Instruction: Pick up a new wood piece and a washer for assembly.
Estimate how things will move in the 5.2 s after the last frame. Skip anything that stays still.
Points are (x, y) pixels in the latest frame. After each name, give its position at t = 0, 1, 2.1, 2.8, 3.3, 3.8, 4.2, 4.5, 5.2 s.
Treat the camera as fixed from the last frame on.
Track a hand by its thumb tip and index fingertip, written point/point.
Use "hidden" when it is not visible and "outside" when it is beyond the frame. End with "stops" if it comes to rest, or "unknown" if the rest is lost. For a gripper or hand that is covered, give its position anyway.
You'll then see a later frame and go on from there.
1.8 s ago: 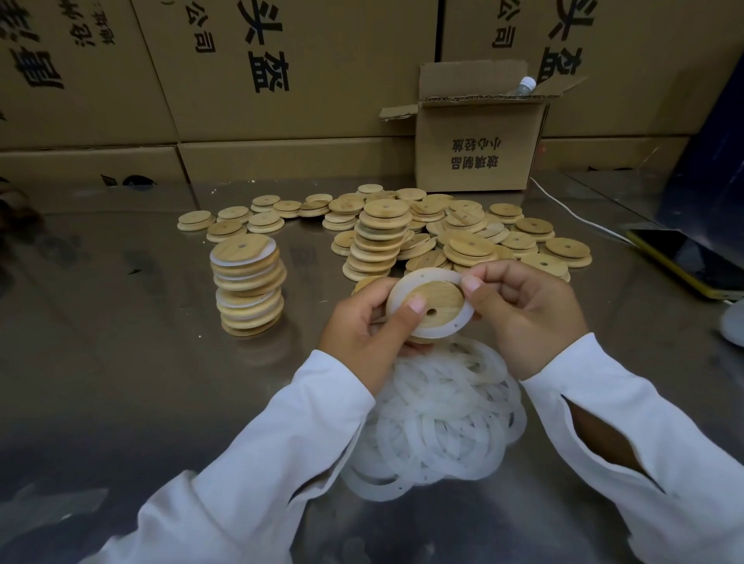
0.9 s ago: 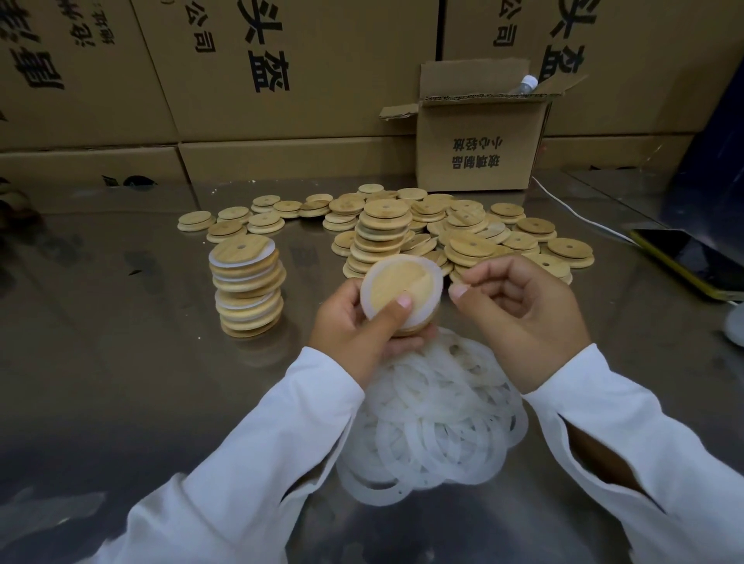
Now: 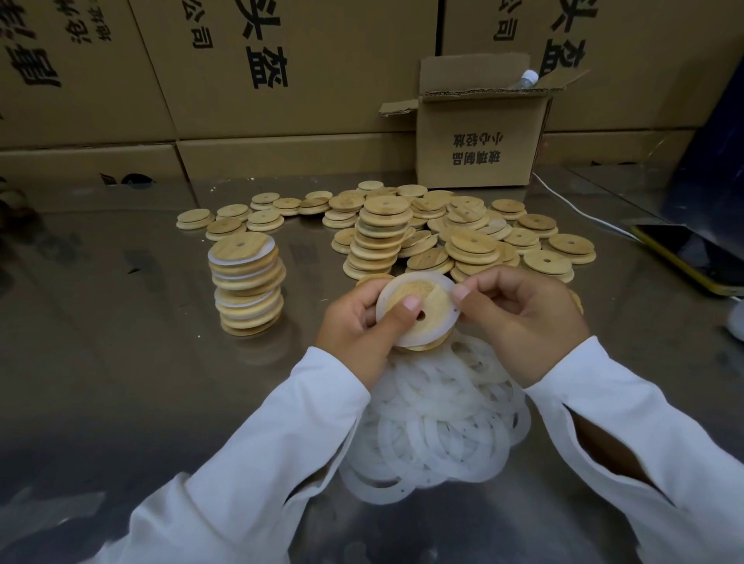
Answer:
round wooden lid with hole: (417, 310) (407, 316) (411, 303) (411, 311) (410, 319) (408, 308) (401, 298) (411, 309) (419, 318)
translucent white washer ring: (418, 309) (408, 316) (414, 306) (414, 313) (411, 319) (410, 309) (404, 301) (413, 310) (423, 318)
left hand: (417, 299)/(425, 288) (429, 319)/(410, 280) (413, 300)/(414, 271) (414, 302)/(410, 278) (416, 302)/(419, 292) (413, 293)/(414, 286) (400, 288)/(406, 277) (410, 300)/(417, 292) (428, 312)/(406, 299)
right hand: (451, 286)/(450, 296) (433, 303)/(445, 305) (443, 288)/(446, 298) (439, 297)/(449, 304) (434, 300)/(441, 308) (437, 292)/(443, 302) (433, 285)/(438, 296) (444, 291)/(448, 300) (450, 291)/(450, 303)

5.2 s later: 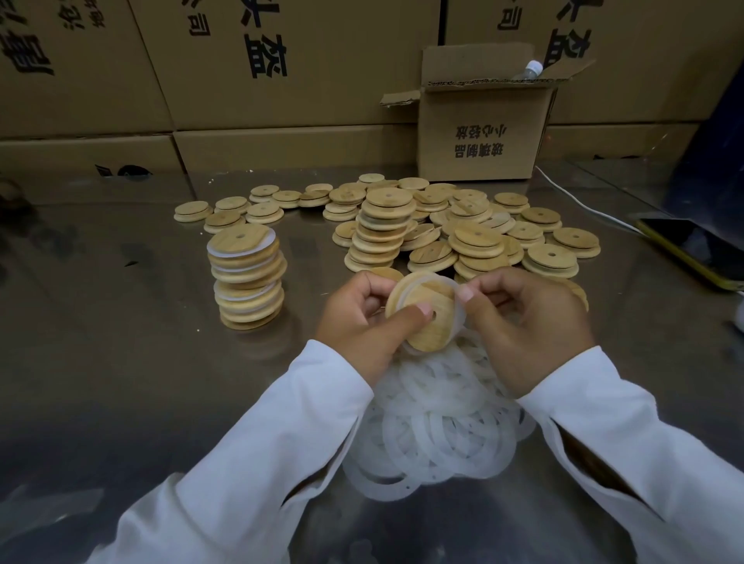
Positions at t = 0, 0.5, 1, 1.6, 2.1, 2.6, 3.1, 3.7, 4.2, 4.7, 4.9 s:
round wooden lid with hole: (424, 312) (427, 314) (428, 314) (431, 313) (433, 309) (431, 309) (432, 314) (419, 294) (425, 286) stops
translucent white washer ring: (428, 312) (429, 314) (429, 314) (433, 313) (435, 308) (434, 308) (435, 314) (419, 295) (425, 288) stops
left hand: (434, 306)/(411, 293) (418, 301)/(412, 296) (419, 301)/(414, 295) (421, 301)/(422, 297) (424, 299)/(420, 290) (423, 298)/(419, 288) (426, 299)/(424, 294) (412, 289)/(410, 276) (424, 290)/(409, 263) (429, 293)/(409, 269) (431, 293)/(407, 273)
right hand: (456, 285)/(456, 296) (462, 286)/(460, 298) (460, 287)/(467, 303) (472, 280)/(471, 285) (470, 279)/(474, 291) (469, 278)/(473, 293) (468, 285)/(468, 301) (467, 275)/(459, 271) (447, 303)/(459, 279) (444, 305)/(463, 280) (439, 306)/(463, 277)

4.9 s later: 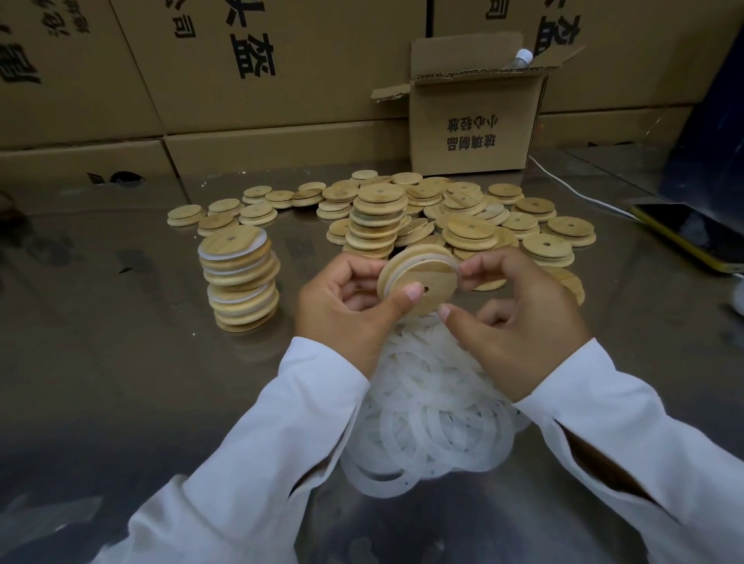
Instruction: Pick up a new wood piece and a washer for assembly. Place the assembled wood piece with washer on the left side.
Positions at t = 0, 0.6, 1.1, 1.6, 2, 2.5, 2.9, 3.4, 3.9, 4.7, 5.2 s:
round wooden lid with hole: (418, 280) (417, 283) (415, 284) (416, 285) (408, 321) (407, 316) (409, 316) (411, 315) (409, 315) (316, 307) (338, 315)
translucent white washer ring: (421, 284) (420, 285) (417, 285) (418, 286) (410, 321) (408, 315) (411, 315) (413, 315) (409, 315) (317, 305) hidden
round wooden lid with hole: (564, 285) (564, 285) (564, 285) (564, 285) (564, 285) (564, 285) (564, 285) (564, 285) (564, 285) (564, 285) (543, 285)
left hand: (423, 288)/(398, 268) (420, 285)/(397, 269) (417, 284)/(394, 272) (414, 283)/(395, 276) (433, 307)/(421, 292) (425, 304)/(416, 286) (422, 301)/(420, 288) (424, 302)/(421, 286) (421, 302)/(417, 286) (322, 295)/(278, 276) (347, 315)/(370, 294)
right hand: (432, 301)/(454, 270) (436, 303)/(452, 275) (445, 303)/(446, 280) (446, 304)/(445, 288) (443, 309)/(449, 293) (445, 309)/(470, 305) (448, 307)/(472, 305) (450, 307)/(486, 301) (447, 296)/(484, 287) (453, 298)/(477, 294) (520, 282)/(539, 252)

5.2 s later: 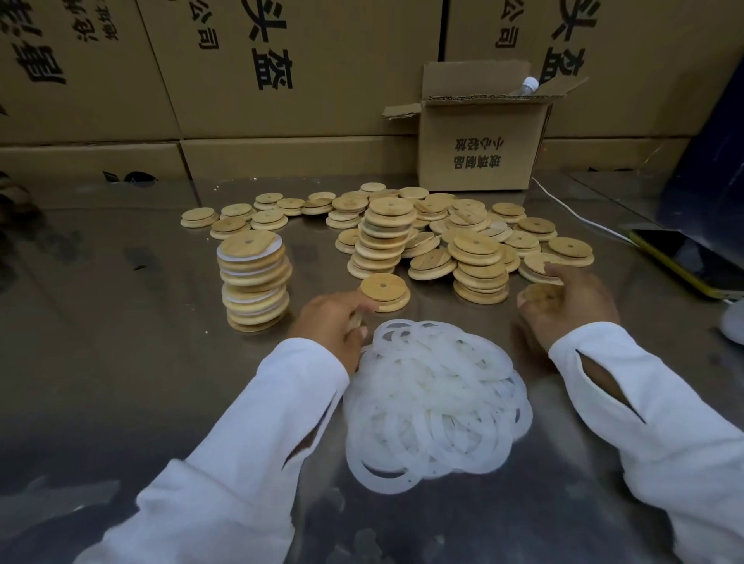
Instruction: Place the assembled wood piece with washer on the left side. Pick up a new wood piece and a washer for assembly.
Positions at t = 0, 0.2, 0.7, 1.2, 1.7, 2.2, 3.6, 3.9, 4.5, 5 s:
round wooden lid with hole: (348, 320) (335, 313) (309, 311) (287, 308) stops
round wooden lid with hole: (543, 301) (542, 302) (537, 305) (449, 292) (395, 310) (393, 308) (432, 333) (430, 332) (426, 317) (421, 312)
translucent white washer ring: hidden hidden hidden hidden hidden hidden (431, 321) (431, 321) (429, 315) (422, 307)
stack of wooden lids with white rings: (253, 281) (253, 281) (231, 279) stops
left hand: (355, 320)/(378, 302) (321, 312)/(357, 300) (297, 317)/(327, 292) (400, 276)/(411, 284) (383, 280)/(400, 292) (378, 274)/(397, 288) (427, 316)/(438, 310) (425, 313)/(438, 306) (424, 304)/(435, 284) (414, 290)/(436, 276)
right hand: (521, 298)/(540, 270) (516, 304)/(533, 285) (517, 304)/(546, 286) (429, 321)/(440, 250) (436, 320)/(435, 284) (449, 334)/(447, 331) (450, 293)/(453, 291) (447, 297)/(452, 294) (454, 290)/(459, 306) (454, 288)/(457, 298)

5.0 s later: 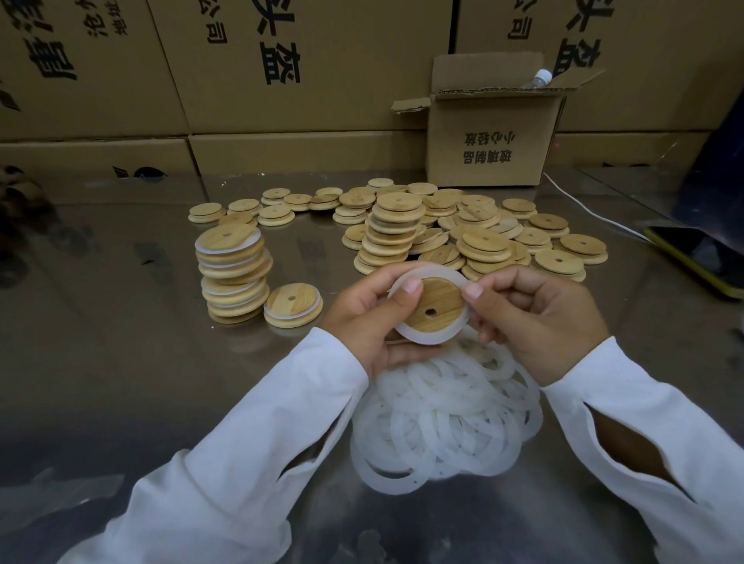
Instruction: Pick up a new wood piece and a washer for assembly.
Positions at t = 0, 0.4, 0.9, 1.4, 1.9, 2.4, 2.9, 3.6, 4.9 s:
round wooden lid with hole: (429, 309) (429, 303) (429, 302) (428, 300) (428, 298) (425, 294) (417, 305) (404, 300) (423, 308)
translucent white washer ring: (430, 305) (432, 300) (431, 297) (431, 293) (430, 292) (427, 289) (418, 301) (404, 300) (427, 309)
left hand: (422, 287)/(445, 272) (417, 280)/(444, 265) (413, 280)/(439, 270) (414, 280)/(439, 274) (407, 273)/(438, 273) (422, 285)/(436, 268) (424, 294)/(431, 279) (407, 284)/(414, 274) (445, 316)/(437, 285)
right hand: (463, 285)/(466, 296) (462, 284)/(468, 290) (462, 283)/(469, 290) (463, 281)/(470, 291) (459, 282)/(466, 293) (458, 288)/(462, 294) (452, 291)/(453, 302) (435, 308)/(439, 324) (458, 288)/(459, 295)

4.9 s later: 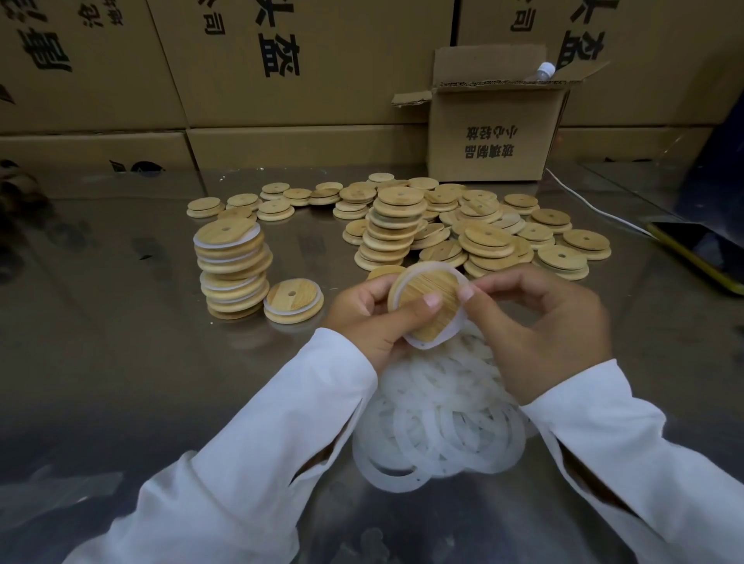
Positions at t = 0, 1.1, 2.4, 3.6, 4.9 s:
round wooden lid with hole: (427, 303) (438, 323) (425, 305) (421, 301) (295, 269)
translucent white washer ring: (430, 305) (441, 324) (428, 306) (425, 303) (296, 269)
left hand: (448, 312)/(440, 280) (444, 320)/(446, 294) (418, 297)/(430, 276) (416, 295)/(425, 271) (292, 249)/(285, 247)
right hand: (462, 283)/(463, 290) (462, 285)/(464, 293) (460, 288)/(461, 303) (463, 292)/(470, 308) (454, 301)/(455, 298)

